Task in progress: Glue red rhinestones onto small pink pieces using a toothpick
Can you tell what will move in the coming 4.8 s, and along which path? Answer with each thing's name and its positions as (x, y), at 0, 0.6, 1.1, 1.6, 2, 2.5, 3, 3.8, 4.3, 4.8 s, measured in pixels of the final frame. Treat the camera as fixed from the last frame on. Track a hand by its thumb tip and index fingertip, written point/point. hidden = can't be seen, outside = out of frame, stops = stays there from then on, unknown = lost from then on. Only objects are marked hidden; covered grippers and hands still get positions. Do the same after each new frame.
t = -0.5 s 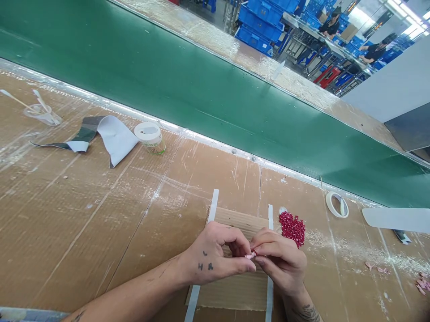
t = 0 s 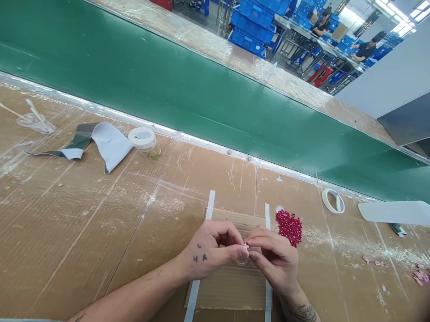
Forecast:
small pink piece with red rhinestone: (246, 247) (244, 252) (242, 260) (240, 262) (239, 262) (239, 263) (239, 264) (238, 264) (239, 260) (244, 252)
left hand: (249, 253)/(240, 255) (252, 243)/(239, 255) (249, 250)/(241, 261) (247, 250)/(239, 263) (246, 250)/(242, 263) (245, 250)/(241, 263) (244, 254)/(240, 265) (242, 251)/(238, 265) (242, 248)/(238, 263) (243, 249)/(240, 254)
right hand: (249, 251)/(244, 247) (247, 256)/(242, 256) (246, 263)/(241, 266) (245, 265)/(238, 268) (245, 264)/(238, 268) (243, 264)/(237, 268) (245, 266)/(238, 268) (243, 267)/(236, 268) (245, 263)/(240, 263) (248, 258)/(244, 258)

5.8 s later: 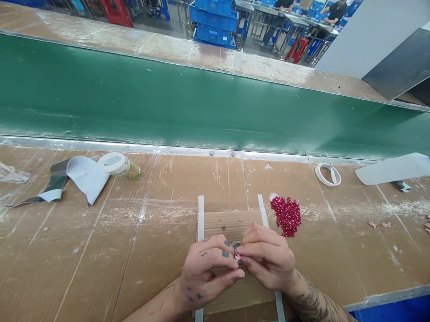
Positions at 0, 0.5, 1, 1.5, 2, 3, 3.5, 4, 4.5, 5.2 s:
small pink piece with red rhinestone: (238, 257) (239, 259) (239, 259) (241, 263) (241, 263) (239, 259) (240, 262) (241, 264) (242, 266) (242, 259)
left hand: (243, 273)/(239, 273) (244, 277)/(237, 274) (244, 277)/(240, 276) (247, 279)/(241, 278) (247, 281)/(241, 280) (242, 274)/(238, 271) (243, 278)/(239, 276) (246, 285)/(240, 281) (247, 286)/(239, 283) (240, 268)/(239, 267)
right hand: (244, 257)/(235, 254) (244, 258)/(236, 259) (245, 257)/(242, 264) (245, 261)/(243, 270) (243, 263)/(242, 271) (245, 260)/(241, 261) (246, 266)/(239, 263) (247, 268)/(240, 267) (248, 271)/(241, 271) (246, 268)/(244, 265)

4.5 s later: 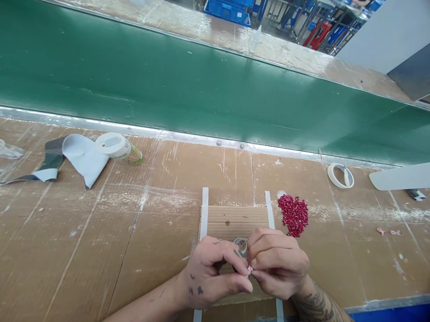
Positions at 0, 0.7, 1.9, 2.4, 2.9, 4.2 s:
small pink piece with red rhinestone: (250, 269) (249, 260) (246, 256) (245, 259) (245, 263) (246, 258)
left hand: (256, 293)/(245, 286) (248, 271)/(247, 269) (243, 255)/(239, 260) (253, 278)/(243, 272) (254, 278)/(245, 269) (249, 272)/(244, 270)
right hand: (257, 275)/(249, 274) (255, 272)/(252, 267) (253, 264)/(246, 261) stops

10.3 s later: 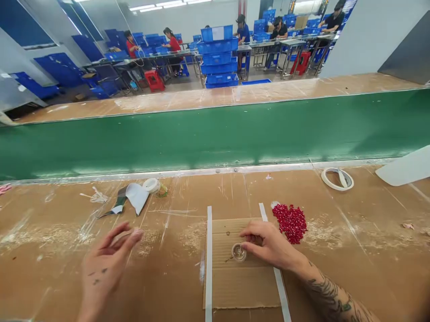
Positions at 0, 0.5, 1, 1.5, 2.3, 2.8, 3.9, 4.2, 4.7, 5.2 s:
small pink piece: (140, 232) (227, 236) (222, 229) (228, 234) (242, 248) stops
wooden toothpick: hidden (239, 254) (237, 252) (237, 252) (251, 250) stops
left hand: (142, 229)/(131, 223) (228, 238)/(228, 239) (224, 230)/(224, 231) (230, 236)/(232, 233) (240, 246)/(243, 248) stops
right hand: (241, 244)/(242, 242) (244, 256)/(245, 260) (241, 249)/(242, 255) (241, 251)/(242, 257) (265, 253)/(259, 257) stops

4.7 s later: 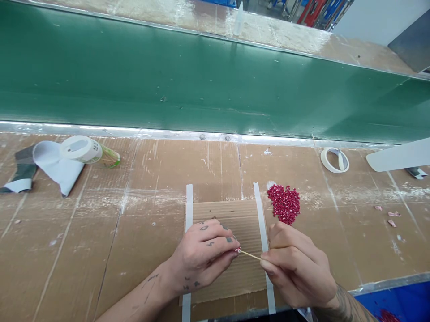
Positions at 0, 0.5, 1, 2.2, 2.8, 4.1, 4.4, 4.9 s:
small pink piece: (237, 250) (237, 251) (220, 230) (221, 232) (222, 233) (222, 235) (231, 246) (235, 249)
wooden toothpick: (251, 256) (252, 256) (230, 248) hidden hidden hidden hidden hidden
red rhinestone: hidden hidden hidden hidden hidden hidden (245, 239) (238, 247)
left hand: (235, 249)/(240, 250) (235, 248)/(241, 250) (219, 228)/(224, 232) (217, 230)/(224, 235) (217, 232)/(225, 236) (220, 233)/(227, 240) (229, 247)/(236, 252) (230, 250)/(240, 255)
right hand: (269, 260)/(261, 266) (269, 259)/(262, 265) (234, 251)/(240, 248) (279, 215)/(280, 225) (276, 213)/(279, 224) (275, 209)/(277, 221) (250, 238)/(245, 243) (246, 247)/(236, 248)

